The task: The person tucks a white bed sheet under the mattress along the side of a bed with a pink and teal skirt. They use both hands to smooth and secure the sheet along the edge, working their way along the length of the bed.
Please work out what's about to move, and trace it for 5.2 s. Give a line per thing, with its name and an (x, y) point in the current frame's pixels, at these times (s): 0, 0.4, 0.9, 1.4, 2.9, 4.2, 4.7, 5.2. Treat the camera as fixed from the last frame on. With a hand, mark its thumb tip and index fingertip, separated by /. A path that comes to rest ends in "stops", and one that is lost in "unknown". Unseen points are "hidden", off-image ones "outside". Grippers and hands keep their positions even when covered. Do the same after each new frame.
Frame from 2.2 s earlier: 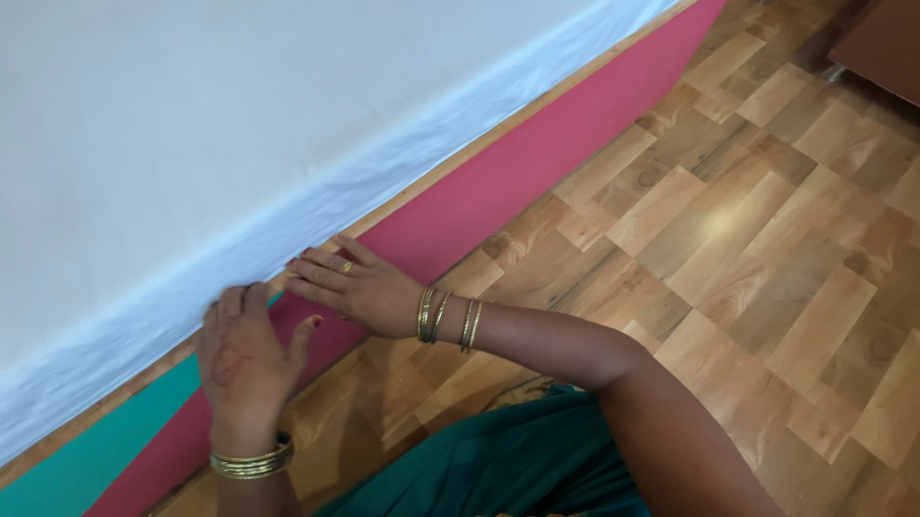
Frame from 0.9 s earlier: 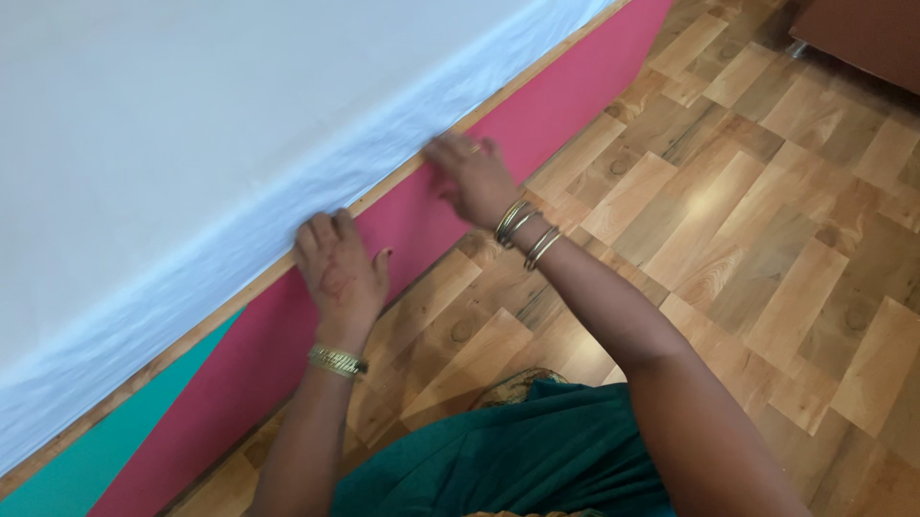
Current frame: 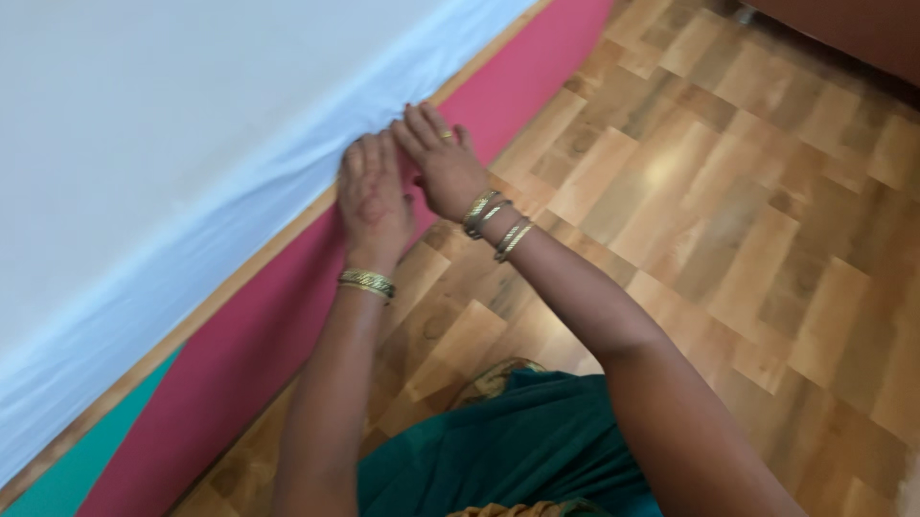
white bed sheet: (194, 151) (262, 122) (236, 102) (303, 104) (143, 160) (93, 205) (103, 192) (112, 186)
left hand: (409, 194)/(381, 128) (436, 172)/(409, 113) (424, 110)/(420, 104) (406, 197)/(386, 139) (323, 242)/(285, 229) (261, 340)/(188, 319) (283, 266)/(260, 247) (290, 274)/(258, 242)
right hand: (417, 181)/(396, 119) (452, 138)/(438, 81) (433, 123)/(427, 82) (403, 167)/(392, 125) (332, 234)/(309, 189) (303, 319)/(238, 275) (324, 247)/(300, 204) (341, 260)/(297, 201)

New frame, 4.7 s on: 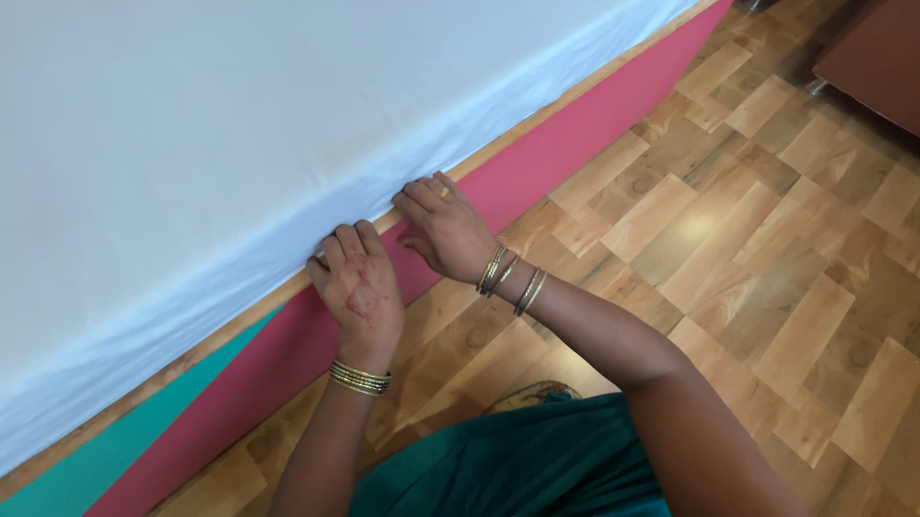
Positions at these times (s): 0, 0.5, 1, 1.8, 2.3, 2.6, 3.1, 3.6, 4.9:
white bed sheet: (237, 158) (246, 154) (262, 133) (255, 126) (298, 117) (293, 123) (293, 127) (294, 131) (249, 177)
left hand: (370, 252)/(355, 231) (375, 260)/(356, 226) (449, 190)/(441, 168) (459, 217)/(446, 170) (500, 157)/(499, 140) (507, 155)/(504, 135) (419, 239)/(404, 197) (410, 227)/(407, 192) (304, 321)/(284, 296)
right hand: (408, 241)/(396, 197) (417, 256)/(394, 195) (455, 181)/(450, 158) (495, 200)/(473, 151) (511, 157)/(512, 116) (508, 157)/(511, 114) (436, 217)/(419, 176) (446, 216)/(415, 177) (365, 278)/(345, 231)

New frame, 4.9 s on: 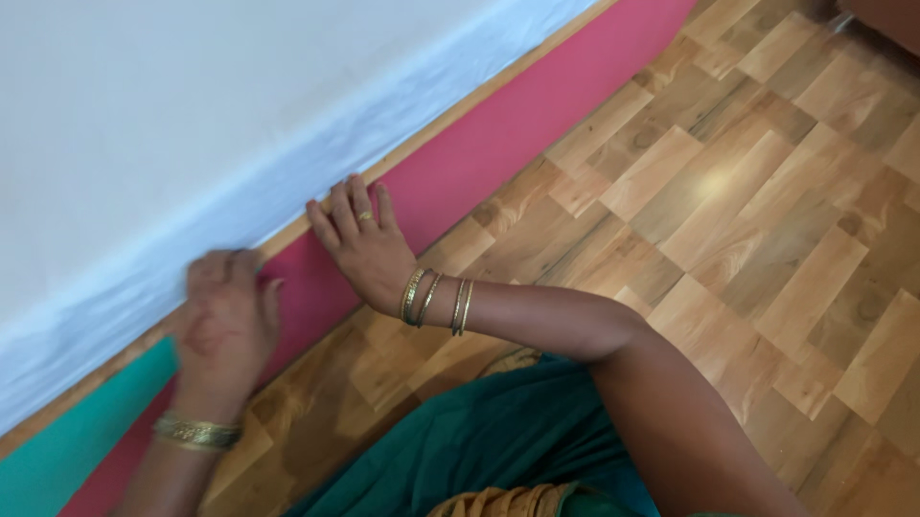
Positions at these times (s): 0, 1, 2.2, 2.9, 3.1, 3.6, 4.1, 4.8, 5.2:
white bed sheet: (208, 144) (175, 157) (193, 140) (166, 150) (134, 182) (15, 304) outside outside outside
left hand: (278, 289)/(256, 265) (150, 386)/(111, 364) (170, 399)/(110, 367) (164, 334)/(160, 351) (166, 345)/(160, 360) (185, 379)/(148, 357) (30, 512)/outside outside outside
right hand: (341, 245)/(316, 198) (238, 330)/(177, 311) (179, 396)/(108, 395) (243, 304)/(207, 278) (236, 304)/(210, 288) (221, 300)/(220, 278) (72, 440)/(40, 426) (53, 466)/(15, 430) outside

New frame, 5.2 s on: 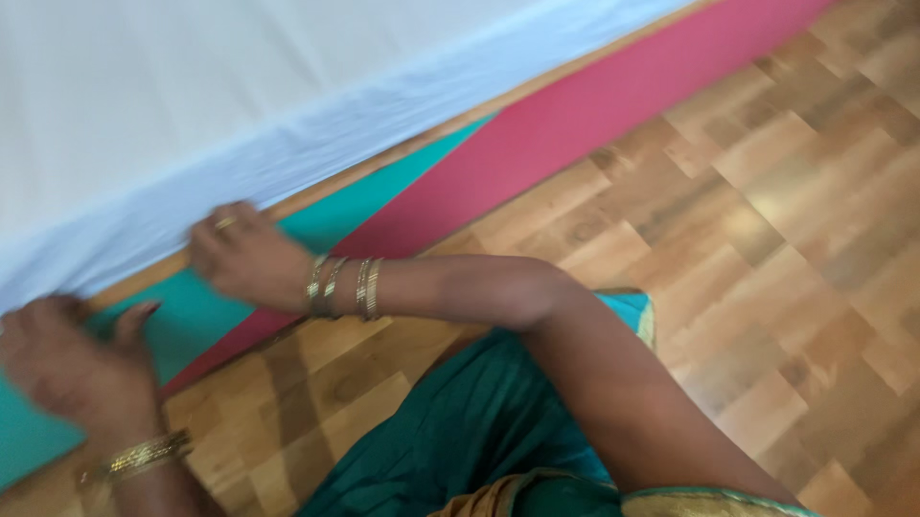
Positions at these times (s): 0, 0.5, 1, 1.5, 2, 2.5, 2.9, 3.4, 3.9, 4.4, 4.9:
white bed sheet: (237, 112) (207, 127) (153, 183) (127, 197) (88, 184) (149, 164) (189, 151) (213, 158) (225, 137) (224, 147) (193, 149)
left hand: (158, 326)/(96, 335) (143, 341)/(81, 322) (5, 342)/(7, 344) (22, 379)/outside outside (62, 367)/outside (205, 256)/(197, 252) (228, 287)/(181, 250) (330, 217)/(306, 198) (267, 269)/(230, 229) (171, 277)/(161, 277)
right hand: (225, 269)/(211, 250) (233, 271)/(200, 231) (117, 330)/(69, 303) (150, 326)/(67, 314) (40, 357)/(12, 343) (174, 322)/(99, 302) (254, 254)/(229, 225) (312, 244)/(261, 217) (368, 193)/(352, 161) (317, 239)/(298, 190) (212, 270)/(201, 239)

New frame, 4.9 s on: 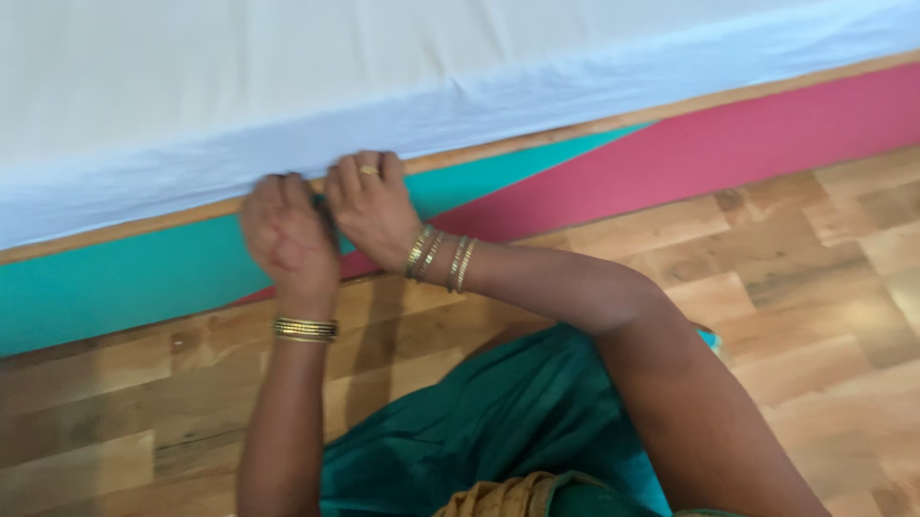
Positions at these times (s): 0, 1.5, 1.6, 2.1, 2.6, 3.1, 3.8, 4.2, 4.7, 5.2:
white bed sheet: (367, 86) (309, 74) (299, 76) (230, 94) (205, 91) (187, 110) (200, 105) (204, 100) (197, 89) (221, 102)
left hand: (315, 196)/(307, 194) (147, 257)/(75, 230) (105, 261)/(33, 239) (83, 255)/(49, 249) (10, 301)/outside outside outside outside (28, 287)/outside (20, 248)/(29, 254)
right hand: (347, 200)/(346, 169) (274, 250)/(247, 200) (211, 253)/(166, 219) (124, 250)/(107, 219) (108, 289)/(17, 254) (8, 279)/outside outside outside (153, 261)/(73, 232) (118, 261)/(85, 227)

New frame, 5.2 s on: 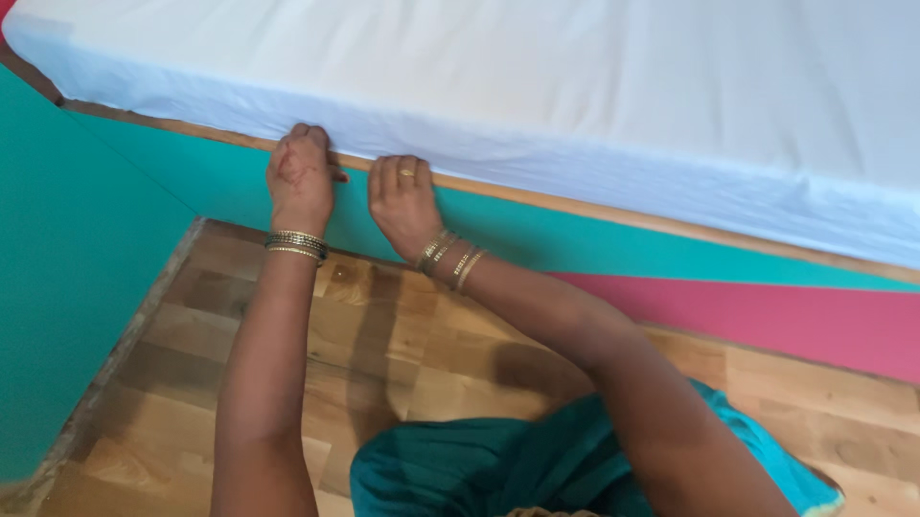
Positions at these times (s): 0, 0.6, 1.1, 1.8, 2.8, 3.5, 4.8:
white bed sheet: (532, 98) (609, 105) (648, 103) (703, 123) (770, 127) (794, 123) (709, 112)
left hand: (328, 146)/(329, 153) (524, 208)/(523, 185) (521, 209)/(525, 179) (625, 211)/(623, 211) (801, 258)/(807, 228) (914, 307)/outside (660, 223)/(673, 198)
right hand: (388, 188)/(386, 152) (563, 223)/(560, 180) (552, 222)/(551, 175) (692, 245)/(706, 208) (816, 272)/(839, 234) outside (679, 237)/(707, 204)

